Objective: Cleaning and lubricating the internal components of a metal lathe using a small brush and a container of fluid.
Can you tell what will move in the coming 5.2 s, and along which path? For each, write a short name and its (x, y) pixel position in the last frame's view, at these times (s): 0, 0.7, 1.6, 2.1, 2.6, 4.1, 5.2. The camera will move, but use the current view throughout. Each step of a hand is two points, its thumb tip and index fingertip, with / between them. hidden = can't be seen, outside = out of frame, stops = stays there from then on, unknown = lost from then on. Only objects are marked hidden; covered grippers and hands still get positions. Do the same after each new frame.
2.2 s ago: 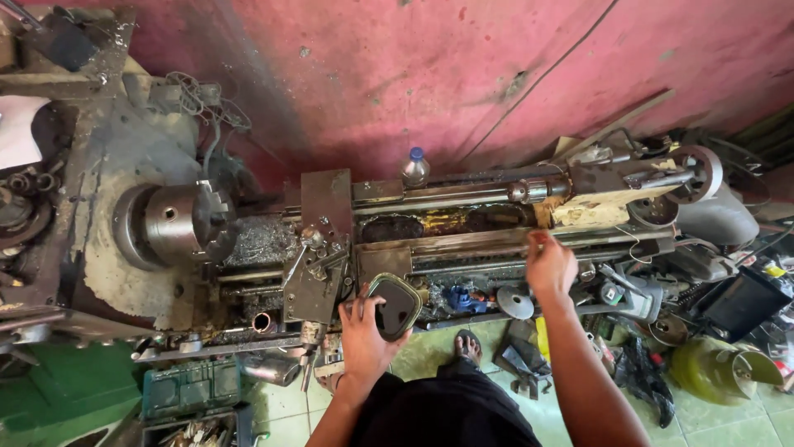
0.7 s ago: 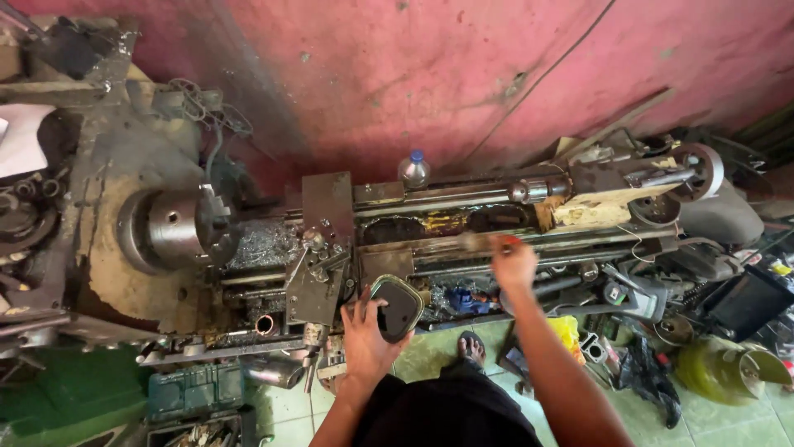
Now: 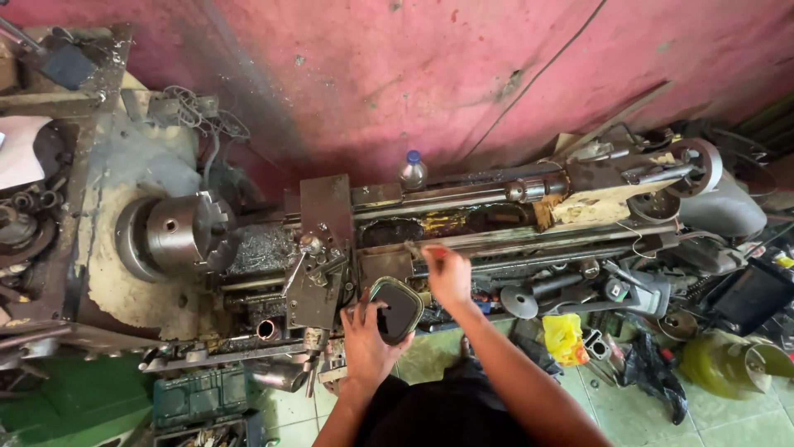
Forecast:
small paintbrush with red-tipped wooden handle: (424, 252) (450, 244) (465, 235) (460, 241) (522, 228) (440, 265) (420, 235)
right hand: (427, 250)/(423, 250) (452, 251)/(448, 245) (465, 233)/(463, 236) (461, 245)/(460, 245) (523, 223)/(523, 230) (442, 264)/(440, 264) (420, 229)/(419, 232)

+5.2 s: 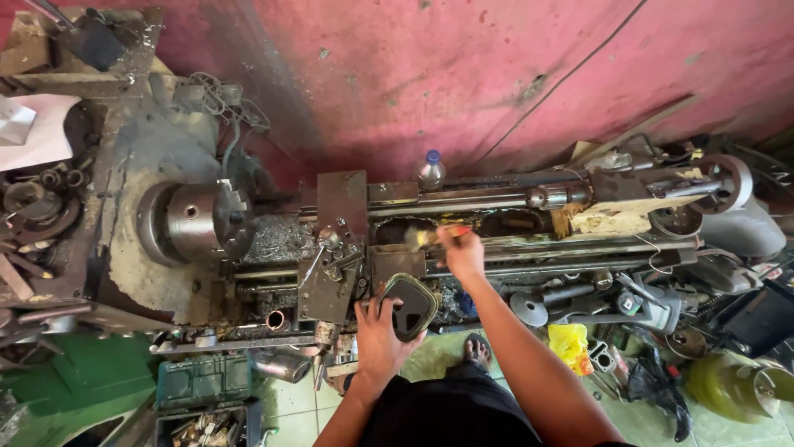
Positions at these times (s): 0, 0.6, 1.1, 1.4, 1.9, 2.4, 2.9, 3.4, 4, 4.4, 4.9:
small paintbrush with red-tipped wooden handle: (438, 236) (450, 231) (435, 231) (420, 222) (412, 226) (414, 230) (433, 234) (412, 242) (412, 229) (413, 230) (426, 224)
right hand: (438, 230)/(437, 233) (453, 231)/(452, 231) (438, 227)/(443, 237) (414, 218)/(415, 225) (406, 223)/(404, 229) (408, 228)/(407, 231) (429, 230)/(435, 239) (414, 246)/(414, 247) (416, 229)/(409, 232) (422, 229)/(413, 229) (429, 231)/(437, 232)

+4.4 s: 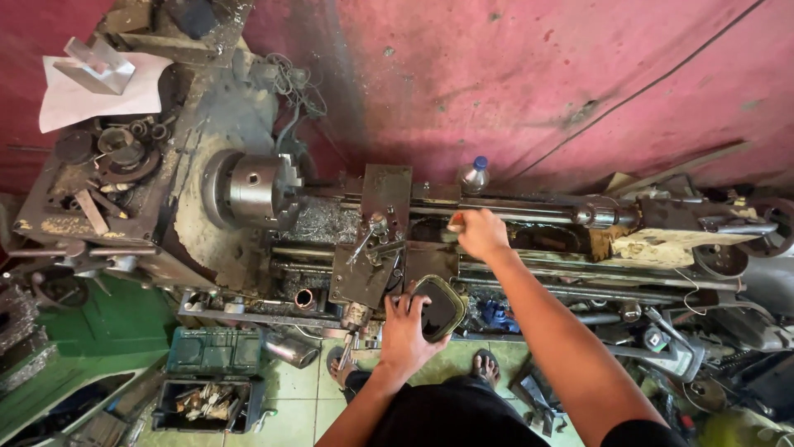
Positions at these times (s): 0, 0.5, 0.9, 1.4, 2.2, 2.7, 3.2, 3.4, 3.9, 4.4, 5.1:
small paintbrush with red-tipped wooden handle: (454, 228) (467, 225) (442, 238) (478, 246) (543, 249) (507, 246) (536, 247) (492, 251) (558, 246) (552, 260) (570, 261)
right hand: (464, 228)/(454, 228) (469, 232)/(476, 234) (446, 242)/(441, 237) (481, 251)/(472, 242) (552, 257)/(542, 245) (503, 249)/(505, 247) (539, 248)/(534, 243) (489, 249)/(485, 254) (559, 246)/(559, 251) (552, 257)/(551, 264) (576, 260)/(571, 260)

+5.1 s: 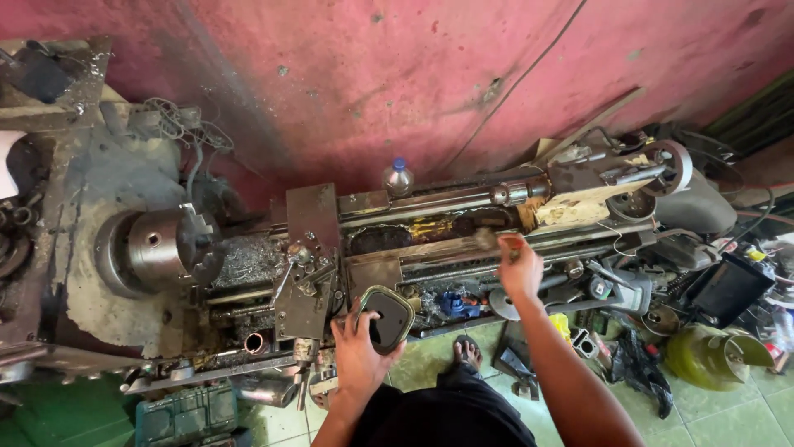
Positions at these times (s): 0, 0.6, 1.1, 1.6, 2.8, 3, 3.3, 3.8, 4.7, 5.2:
small paintbrush with red-tipped wooden handle: (499, 242) (458, 264) (540, 249) (527, 237) (473, 227) (430, 241) (431, 246) (441, 235) (460, 235) (444, 246)
right hand: (503, 240)/(500, 241) (455, 265)/(455, 267) (545, 260)/(535, 254) (526, 238)/(522, 237) (471, 230)/(470, 233) (430, 240)/(429, 241) (431, 243)/(434, 244) (442, 240)/(441, 236) (468, 249)/(455, 240) (448, 246)/(449, 246)

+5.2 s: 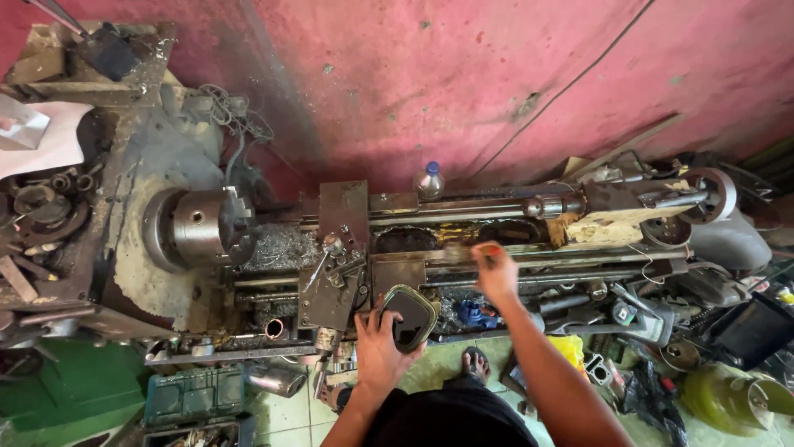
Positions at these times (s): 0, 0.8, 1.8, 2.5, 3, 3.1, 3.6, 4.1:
small paintbrush with red-tipped wooden handle: (473, 252) (464, 246) (444, 243) (474, 225) (450, 237) (448, 242) (460, 244) (423, 246)
right hand: (476, 252)/(478, 252) (460, 244)/(462, 244) (435, 245)/(444, 249) (456, 219)/(470, 237) (439, 232)/(447, 241) (439, 242)/(451, 248) (452, 242)/(459, 251) (413, 242)/(421, 252)

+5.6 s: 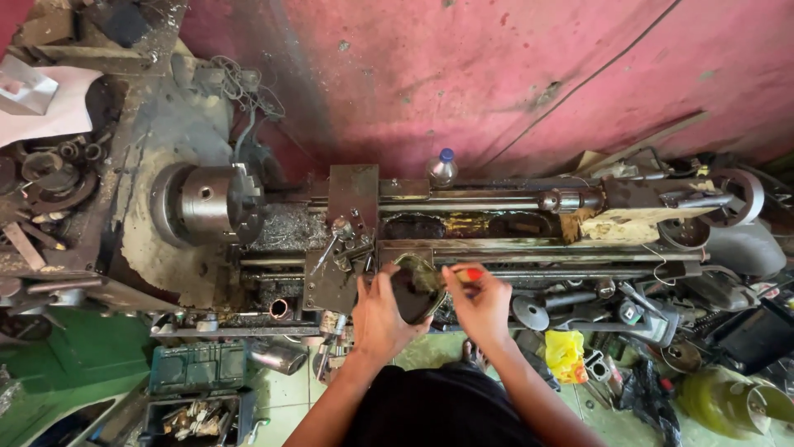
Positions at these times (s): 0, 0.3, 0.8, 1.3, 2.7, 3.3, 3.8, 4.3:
small square plastic container of dark oil: (417, 289) (413, 305) (393, 337) (390, 331) (404, 321) stops
small paintbrush with red-tipped wooden handle: (447, 276) (454, 284) (425, 239) (429, 222) (434, 229) (417, 215) (415, 218) (450, 221)
left hand: (423, 323)/(395, 275) (426, 336)/(392, 292) (410, 371)/(367, 322) (408, 365)/(365, 319) (418, 352)/(381, 306) (413, 358)/(377, 314) stops
right hand: (448, 274)/(449, 275) (461, 275)/(461, 276) (427, 232)/(429, 231) (425, 217)/(431, 221) (427, 227)/(431, 234) (413, 216)/(414, 223) (409, 220)/(418, 226) (446, 225)/(450, 225)

